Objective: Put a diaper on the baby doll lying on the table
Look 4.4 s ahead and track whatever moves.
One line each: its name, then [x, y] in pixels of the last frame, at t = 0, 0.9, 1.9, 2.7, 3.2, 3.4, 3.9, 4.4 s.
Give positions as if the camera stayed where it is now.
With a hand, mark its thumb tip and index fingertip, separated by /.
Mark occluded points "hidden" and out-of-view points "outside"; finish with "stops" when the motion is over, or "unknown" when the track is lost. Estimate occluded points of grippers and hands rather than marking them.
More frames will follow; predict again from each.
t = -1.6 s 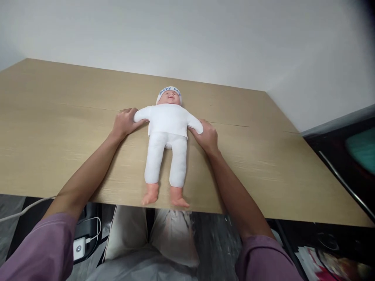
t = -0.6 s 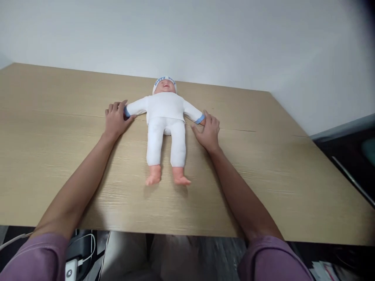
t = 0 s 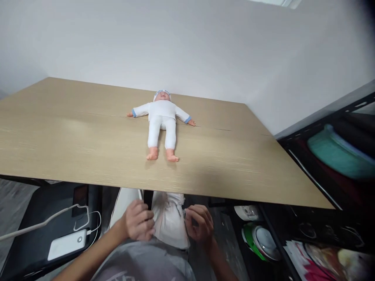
baby doll in white clothes: [162, 116] [162, 116] [162, 116] [162, 116] [163, 114] [162, 108] stops
white disposable diaper: [170, 219] [171, 229] [159, 201] [159, 191] [161, 195] [162, 180] [163, 145] [162, 141]
right hand: [188, 211]/[187, 209] [178, 253]/[182, 227] [148, 180]/[153, 163] [148, 181]/[153, 165] [151, 171]/[153, 156] [152, 157]/[154, 145] [156, 127]/[155, 127] [169, 132]/[175, 128]

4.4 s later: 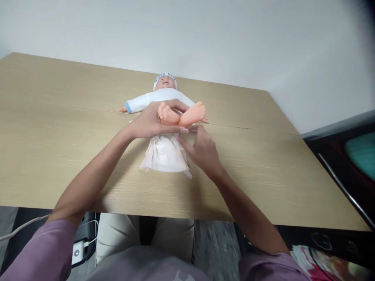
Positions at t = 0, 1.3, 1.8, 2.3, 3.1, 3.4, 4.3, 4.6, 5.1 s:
baby doll in white clothes: [166, 105] [166, 118] [164, 125] stops
white disposable diaper: [166, 147] [167, 150] [165, 145] [165, 117] [165, 133] [163, 132] [163, 134] [165, 136] [160, 136]
left hand: [190, 135]/[191, 116] [141, 155]/[155, 156] [154, 163]/[152, 154] [158, 94]/[152, 105] [184, 125]/[181, 119] [182, 131]/[181, 120] [180, 134]/[181, 115] [171, 121]/[167, 102] [134, 136]/[127, 137]
right hand: [175, 137]/[183, 131] [191, 154]/[183, 153] [185, 156]/[179, 153] [180, 100]/[178, 110] [191, 137]/[196, 138] [190, 139]/[195, 139] [177, 131]/[174, 122] [181, 135]/[179, 118] [150, 123]/[150, 111]

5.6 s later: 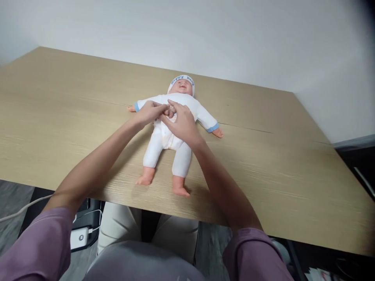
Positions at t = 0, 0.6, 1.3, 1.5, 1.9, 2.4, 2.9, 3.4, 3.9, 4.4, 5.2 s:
baby doll in white clothes: [175, 119] [175, 119] [175, 119] [175, 119] [175, 119] [175, 119] [175, 119] [175, 119] [176, 116] [187, 165] [158, 270]
white disposable diaper: [171, 131] [169, 129] [174, 130] [174, 129] [174, 130] [172, 131] [172, 131] [173, 131] [172, 132] [191, 183] [172, 272]
left hand: [171, 104]/[163, 115] [157, 96]/[158, 104] [170, 144]/[161, 145] [169, 145]/[163, 145] [168, 145]/[164, 145] [166, 149]/[156, 135] [169, 138]/[168, 136] [158, 139]/[159, 138] [154, 112]/[149, 101] [151, 160]/[135, 147] outside
right hand: [159, 115]/[163, 101] [178, 109]/[172, 103] [174, 148]/[177, 150] [173, 148]/[175, 152] [172, 149]/[176, 149] [176, 146]/[184, 145] [178, 142]/[181, 150] [183, 152]/[183, 146] [195, 115]/[202, 109] [213, 140]/[211, 132] [172, 234]/[162, 221]

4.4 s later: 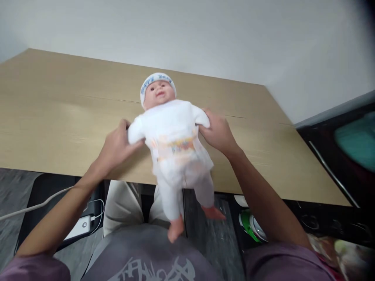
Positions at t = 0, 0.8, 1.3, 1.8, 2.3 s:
baby doll in white clothes: [175, 142] [158, 236] [153, 238] [155, 233] [155, 233]
white disposable diaper: [180, 160] [170, 241] [166, 243] [163, 239] [171, 243]
left hand: [145, 140]/[131, 131] [123, 270]/[118, 254] [124, 264]/[115, 250] [128, 253]/[121, 227] [166, 259]/[168, 245]
right hand: [194, 121]/[193, 116] [168, 207]/[159, 198] [166, 227]/[165, 225] [166, 222]/[166, 226] [173, 214]/[172, 218]

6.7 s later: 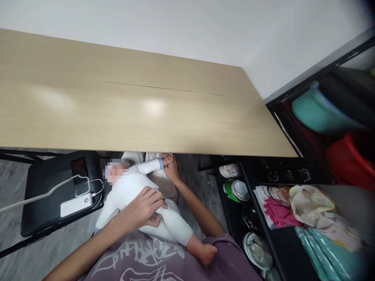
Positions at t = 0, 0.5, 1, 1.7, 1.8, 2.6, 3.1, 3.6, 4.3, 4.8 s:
baby doll in white clothes: [142, 201] [142, 201] [137, 211] [161, 177] [159, 164] [153, 122] [152, 91] [152, 81] [150, 76] [150, 76]
white disposable diaper: [161, 178] [161, 164] [161, 164] [161, 164] [161, 164] [161, 164] [161, 164] [161, 164] [161, 164] [159, 172]
left hand: [155, 211]/[165, 207] [160, 209]/[167, 205] [113, 210]/[107, 199] [130, 160]/[127, 147] [132, 148]/[127, 139] [132, 111]/[121, 106] [133, 86]/[121, 81] [130, 82]/[122, 72] [125, 90]/[119, 79] [149, 169]/[148, 173]
right hand: [164, 161]/[160, 156] [152, 174]/[148, 164] [137, 175]/[134, 173] [185, 152]/[181, 138] [187, 146]/[184, 134] [178, 116]/[177, 107] [171, 90]/[176, 84] [174, 87]/[180, 78] [177, 134]/[179, 122] [170, 170]/[174, 169]

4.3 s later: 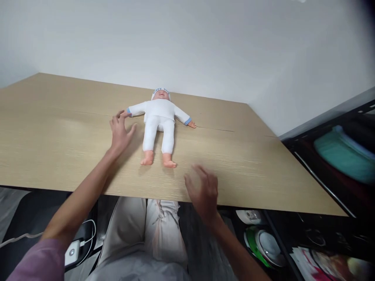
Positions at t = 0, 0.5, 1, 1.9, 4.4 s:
white disposable diaper: [165, 228] [164, 230] [173, 269] [156, 212] hidden
left hand: [134, 128]/[131, 118] [153, 218]/[150, 221] outside/[171, 253] [154, 226]/[150, 217] [175, 121]/[182, 114]
right hand: [188, 178]/[190, 166] [178, 221]/[183, 218] [183, 262]/[183, 242] [163, 211]/[170, 190] unknown

